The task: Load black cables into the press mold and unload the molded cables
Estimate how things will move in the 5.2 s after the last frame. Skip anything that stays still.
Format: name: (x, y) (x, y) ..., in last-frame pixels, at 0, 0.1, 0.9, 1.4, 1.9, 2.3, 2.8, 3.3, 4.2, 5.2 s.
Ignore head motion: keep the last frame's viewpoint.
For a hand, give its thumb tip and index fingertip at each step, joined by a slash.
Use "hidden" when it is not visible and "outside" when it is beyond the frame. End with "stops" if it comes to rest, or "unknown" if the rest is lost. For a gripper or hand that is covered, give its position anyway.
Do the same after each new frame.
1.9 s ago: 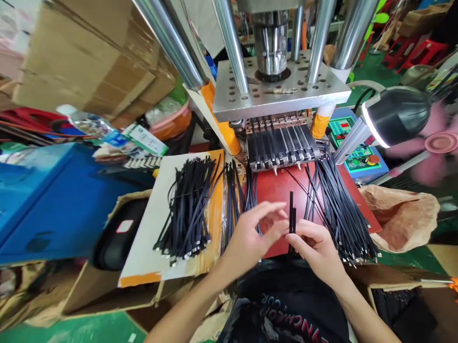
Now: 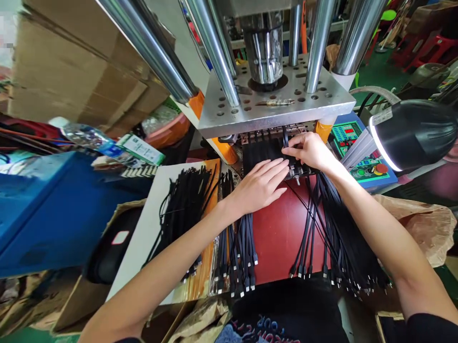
flat black cable: hidden hidden hidden hidden (263, 228) (284, 243) (293, 249) (296, 259) (305, 146) (305, 146)
flat black cable: hidden hidden hidden hidden (312, 231) (292, 236) (299, 260) (303, 258) (310, 146) (311, 145)
left hand: (284, 189)/(292, 173) (286, 188)/(292, 171) (287, 161)/(285, 144) (275, 160)/(276, 157) (263, 235)/(256, 242) (293, 267)/(285, 281) (298, 237)/(300, 234) (312, 239)/(304, 240) (300, 183)/(307, 167) (300, 147)/(296, 133)
right hand: (277, 151)/(289, 158) (280, 151)/(290, 157) (295, 147)/(287, 141) (302, 154)/(297, 149) (313, 239)/(320, 252) (288, 278)/(295, 295) (291, 264)/(285, 271) (294, 243)/(291, 252) (294, 146)/(306, 154) (302, 130)/(295, 127)

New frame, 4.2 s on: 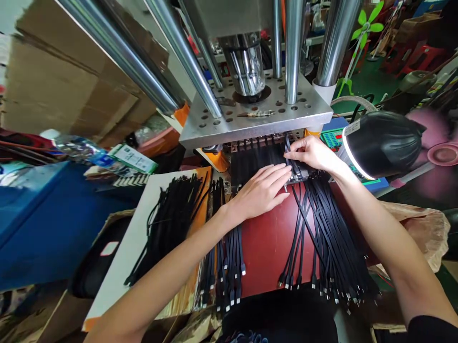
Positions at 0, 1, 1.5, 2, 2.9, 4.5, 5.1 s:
flat black cable: (288, 155) (293, 154) (279, 164) hidden hidden hidden hidden
left hand: (287, 191)/(294, 175) (289, 155)/(285, 141) (260, 250)/(275, 231) (252, 293)/(261, 291) (252, 296)/(262, 288) (245, 284)/(254, 288) (269, 291)/(268, 291)
right hand: (280, 155)/(294, 162) (292, 138)/(285, 135) (358, 211)/(354, 189) outside (287, 140)/(282, 132) (328, 273)/(325, 254) (383, 296)/(372, 293)

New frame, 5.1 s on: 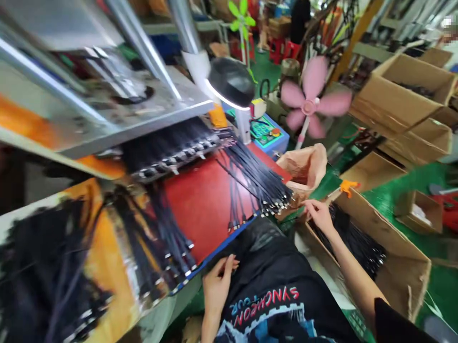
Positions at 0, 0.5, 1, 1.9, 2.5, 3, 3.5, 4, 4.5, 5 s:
right hand: (306, 203)/(304, 208) (339, 229)/(346, 229) (338, 227)/(350, 228) (332, 228)/(351, 209) (344, 232)/(351, 218) (321, 253)/(339, 235) (327, 248)/(341, 235) (324, 253)/(331, 244) (337, 249)/(338, 247) (323, 255)/(327, 250)

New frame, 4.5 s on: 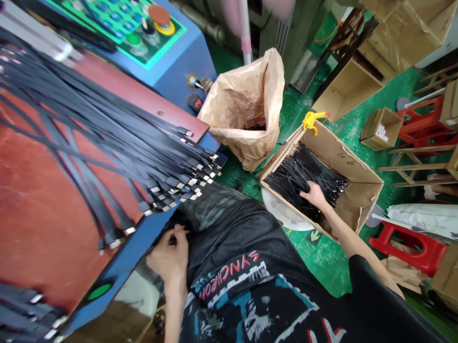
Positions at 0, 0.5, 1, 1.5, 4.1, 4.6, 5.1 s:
right hand: (301, 191)/(302, 188) (289, 198)/(292, 193) (295, 197)/(301, 179) (291, 197)/(295, 191) unknown

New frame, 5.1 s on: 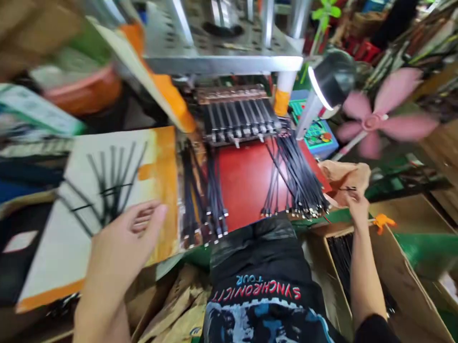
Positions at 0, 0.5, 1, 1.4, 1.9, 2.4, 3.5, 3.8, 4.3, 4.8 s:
flat black cable: hidden hidden (210, 188) (229, 205) (252, 209) (223, 198) (194, 118) (204, 118) (211, 116) (214, 122)
flat black cable: hidden hidden hidden (259, 198) (257, 198) (255, 203) (205, 119) (212, 116) (219, 116) (222, 122)
left hand: (166, 208)/(162, 207) (208, 191)/(202, 202) (209, 194)/(206, 205) (233, 201)/(232, 216) (254, 234)/(252, 243) (235, 183)/(244, 185) unknown
right hand: (350, 192)/(353, 190) (298, 181)/(302, 185) (301, 177)/(305, 181) (263, 211)/(268, 221) (245, 195)/(250, 213) (249, 211)/(238, 212) (203, 114)/(224, 127) (202, 110)/(222, 123) (215, 109)/(216, 109) (224, 111)/(216, 103)

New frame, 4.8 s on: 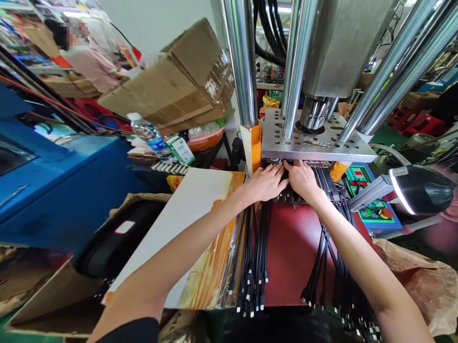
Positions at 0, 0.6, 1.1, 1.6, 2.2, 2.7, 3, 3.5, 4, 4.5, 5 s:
flat black cable: hidden hidden (268, 237) (312, 271) (309, 266) (310, 272) (295, 237) (296, 181) (299, 180) (298, 180) (300, 177)
flat black cable: hidden hidden (340, 242) (323, 263) (314, 281) (315, 273) (299, 243) (299, 182) (303, 181) (302, 181) (304, 177)
left hand: (287, 182)/(286, 168) (262, 234)/(257, 239) (275, 242)/(269, 255) (322, 314)/(303, 340) (316, 284)/(315, 273) (317, 274)/(315, 281) (294, 190)/(293, 193) (291, 201)/(297, 191) (300, 210)/(303, 194) (303, 194)/(299, 175) (297, 174)/(297, 169)
right hand: (291, 172)/(285, 163) (336, 253)/(345, 257) (341, 257)/(346, 267) (311, 309)/(315, 321) (303, 295)/(299, 308) (301, 286)/(303, 303) (295, 277)/(308, 296) (291, 176)/(300, 185) (294, 173)/(296, 174) (306, 179)/(297, 171) (312, 173)/(305, 168)

